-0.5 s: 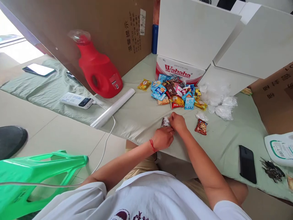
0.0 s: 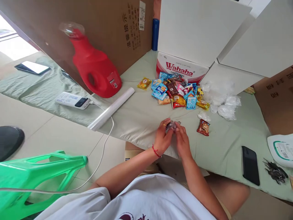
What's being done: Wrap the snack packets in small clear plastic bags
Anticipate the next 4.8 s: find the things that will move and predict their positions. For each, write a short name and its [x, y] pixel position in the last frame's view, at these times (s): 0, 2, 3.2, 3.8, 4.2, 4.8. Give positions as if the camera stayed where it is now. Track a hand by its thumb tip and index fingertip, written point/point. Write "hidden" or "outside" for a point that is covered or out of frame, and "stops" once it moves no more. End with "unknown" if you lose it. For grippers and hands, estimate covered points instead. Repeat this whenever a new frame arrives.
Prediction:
dark snack packet in clear wrap: [171, 126] [243, 94] stops
clear plastic wrap piece: [204, 116] [204, 116] [191, 115] [190, 119] [186, 117] [182, 122]
left hand: [171, 129]/[174, 122] [151, 127]/[153, 129] [185, 114]/[183, 115] [188, 119]/[186, 120] [175, 105]/[171, 108] [175, 104]/[172, 107]
right hand: [178, 128]/[174, 123] [242, 109]/[240, 107] [198, 113]/[198, 112] [197, 114]/[197, 113] [200, 113]/[201, 114] [203, 107]/[190, 109]

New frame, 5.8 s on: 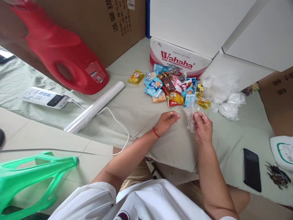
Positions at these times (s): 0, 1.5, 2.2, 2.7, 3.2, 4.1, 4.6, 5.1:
clear plastic wrap piece: [191, 116] [183, 122] [190, 124] [186, 115] [190, 120] [175, 122] [180, 128] [174, 137]
left hand: [180, 115]/[178, 118] [168, 117]/[174, 108] [180, 117]/[179, 118] [171, 105]/[173, 112] [179, 121]/[177, 118] [155, 119]/[152, 115] [163, 138]/[171, 120] [151, 158]/[152, 159]
right hand: [195, 114]/[193, 116] [193, 118]/[193, 117] [200, 116]/[200, 117] [212, 123]/[212, 125] [200, 115]/[199, 116] [202, 131]/[202, 129] [197, 128]/[197, 126] [197, 125]/[197, 125]

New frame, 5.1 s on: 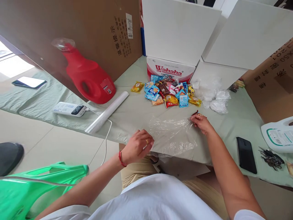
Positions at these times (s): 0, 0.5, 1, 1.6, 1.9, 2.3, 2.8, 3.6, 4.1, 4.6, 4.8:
clear plastic wrap piece: [173, 133] [178, 137] [175, 137] [162, 134] [167, 130] [169, 129] [172, 135] [166, 133] stops
light blue snack packet: [184, 101] [184, 101] [184, 101] [184, 101] [184, 101] [184, 101] [184, 101] [183, 101] [173, 113] [157, 122] [157, 122]
left hand: [154, 144]/[154, 146] [167, 135]/[169, 128] [167, 135]/[169, 128] [160, 124]/[161, 118] [155, 122]/[155, 114] [161, 122]/[163, 115] [164, 125]/[164, 120] [158, 119]/[160, 113] stops
right hand: [190, 119]/[191, 120] [202, 113]/[200, 112] [171, 119]/[172, 120] [168, 130]/[164, 122] [192, 144]/[192, 132] [190, 134]/[190, 136] [184, 131]/[182, 123] [183, 102]/[188, 100] [179, 111]/[177, 112] [174, 110]/[174, 105] [173, 104]/[172, 95]

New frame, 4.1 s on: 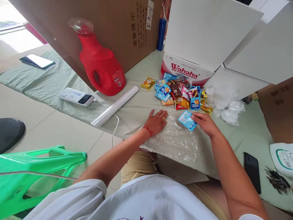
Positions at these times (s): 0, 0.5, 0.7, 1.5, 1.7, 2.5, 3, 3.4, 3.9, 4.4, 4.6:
clear plastic wrap piece: [175, 137] [175, 137] [175, 137] [175, 137] [175, 137] [173, 138] [174, 144] [175, 143] [173, 139] [167, 134] [166, 135]
light blue snack packet: [188, 120] [172, 129] [172, 129] [172, 129] [172, 129] hidden hidden hidden hidden hidden hidden
yellow snack packet: [183, 102] [183, 102] [182, 102] [171, 127] [171, 129] [174, 132] [173, 132] [174, 133] [174, 133] [171, 131] [171, 131]
left hand: [166, 121]/[169, 114] [166, 121]/[169, 115] [166, 121]/[169, 115] [166, 122]/[169, 115] [166, 122]/[169, 115] [169, 117]/[180, 105] [160, 133]/[172, 133] [165, 142]/[171, 139] [162, 137]/[168, 139] [157, 137]/[167, 136] [152, 144]/[164, 135]
right hand: [191, 117]/[188, 117] [184, 114]/[184, 109] [183, 108]/[184, 97] [173, 132]/[172, 123] [173, 134]/[171, 126] [182, 116]/[181, 116] [185, 137]/[179, 136] [186, 149]/[181, 142] [184, 146]/[180, 144] [178, 127]/[177, 127] [177, 127]/[177, 127]

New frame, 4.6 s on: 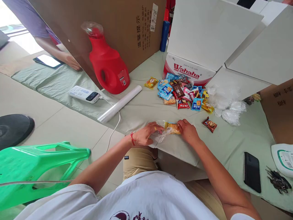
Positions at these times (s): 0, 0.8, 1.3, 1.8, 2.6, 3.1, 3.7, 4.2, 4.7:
clear plastic wrap piece: [168, 131] [167, 126] [174, 128] [182, 130] [182, 130] [171, 127] [175, 124] [182, 127] [181, 127]
yellow snack packet: [173, 128] [172, 128] [175, 128] [178, 130] [181, 130] [171, 127] [175, 125] [181, 127] [181, 127]
left hand: [154, 140]/[166, 132] [151, 120]/[154, 115] [170, 128]/[172, 122] [172, 128]/[179, 125] [178, 130]/[182, 132] [165, 126]/[163, 123] [174, 127]/[174, 128] [176, 135]/[177, 124] [180, 130]/[178, 122]
right hand: [179, 125]/[178, 125] [179, 125]/[178, 127] [179, 125]/[178, 127] [191, 121]/[190, 124] [186, 125]/[189, 127] [177, 127]/[174, 126] [174, 130]/[171, 128] [174, 144]/[180, 126] [198, 139]/[198, 131]

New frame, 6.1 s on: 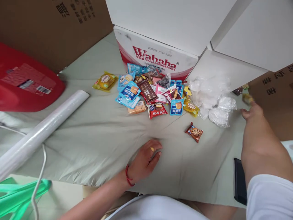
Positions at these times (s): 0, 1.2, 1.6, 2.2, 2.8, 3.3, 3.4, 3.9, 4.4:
clear plastic wrap piece: [219, 117] [220, 116] [220, 117] [200, 133] [173, 139] [165, 144] [164, 143] [172, 139] [176, 143]

